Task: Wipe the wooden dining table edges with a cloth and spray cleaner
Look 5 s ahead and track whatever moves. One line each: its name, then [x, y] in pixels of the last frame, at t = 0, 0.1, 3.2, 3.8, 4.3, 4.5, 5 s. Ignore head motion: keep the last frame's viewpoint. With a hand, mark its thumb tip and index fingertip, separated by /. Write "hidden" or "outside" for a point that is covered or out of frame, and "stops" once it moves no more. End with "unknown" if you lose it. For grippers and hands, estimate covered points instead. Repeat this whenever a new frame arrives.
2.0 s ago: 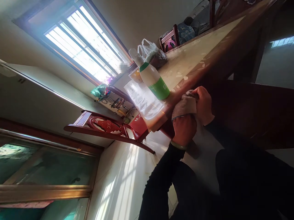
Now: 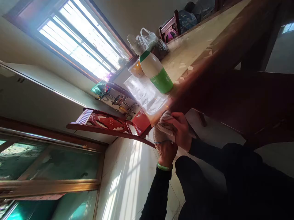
grey cleaning cloth: [164, 127] [164, 128] [221, 76] [190, 99] [198, 97] [169, 125] [171, 129]
left hand: [171, 135]/[172, 128] [171, 137]/[170, 132] [219, 94]/[223, 98] [194, 122]/[197, 120] [200, 114]/[201, 116] [175, 144]/[179, 137] [183, 145]/[179, 128]
right hand: [167, 124]/[164, 121] [165, 126]/[161, 122] [219, 67]/[221, 66] [190, 94]/[193, 88] [201, 94]/[203, 88] [170, 121]/[172, 115] [159, 94]/[174, 76]

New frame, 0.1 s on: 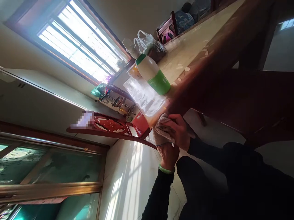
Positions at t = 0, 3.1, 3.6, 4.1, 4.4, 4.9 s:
grey cleaning cloth: [163, 130] [218, 76] [188, 100] [196, 97] [168, 126] [170, 130]
left hand: [171, 138]/[170, 133] [216, 94]/[221, 97] [192, 123]/[196, 121] [198, 114]/[200, 117] [174, 146]/[178, 138] [182, 146]/[177, 129]
right hand: [164, 128]/[160, 124] [216, 67]/[217, 66] [187, 95]/[191, 89] [198, 95]/[200, 88] [168, 123]/[171, 117] [156, 96]/[171, 78]

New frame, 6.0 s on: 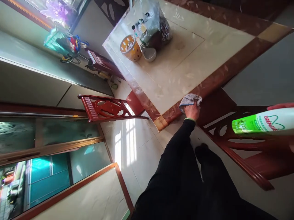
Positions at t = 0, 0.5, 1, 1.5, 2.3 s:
grey cleaning cloth: [190, 101] [198, 91] [208, 81] [228, 67] [232, 63]
green and white spray bottle: [266, 123] outside hidden outside outside

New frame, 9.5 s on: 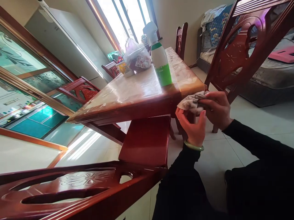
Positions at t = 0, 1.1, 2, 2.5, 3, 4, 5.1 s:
grey cleaning cloth: [192, 103] [187, 98] [183, 101] [190, 100] [178, 101] [180, 103] [183, 101]
left hand: [200, 107]/[190, 103] [188, 102]/[187, 99] [186, 107]/[185, 103] [188, 106]/[187, 102] [181, 106]/[180, 102] [178, 109]/[180, 105] [185, 109]/[184, 103]
right hand: [201, 104]/[200, 103] [190, 96]/[186, 98] [188, 97]/[186, 100] [189, 96]/[188, 99] [183, 97]/[182, 100] [182, 100]/[181, 103] [185, 99]/[185, 102]

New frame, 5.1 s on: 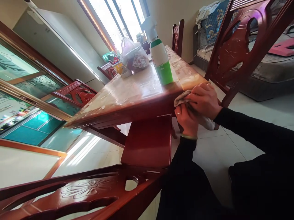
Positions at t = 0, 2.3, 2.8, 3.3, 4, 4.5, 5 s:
grey cleaning cloth: [185, 99] [206, 85] [210, 85] [213, 85] [204, 102] [207, 95] [208, 90]
left hand: [188, 108]/[186, 102] [204, 105]/[205, 95] [182, 88]/[182, 85] [176, 83]/[179, 87] stops
right hand: [188, 97]/[187, 100] [204, 88]/[204, 86] unknown

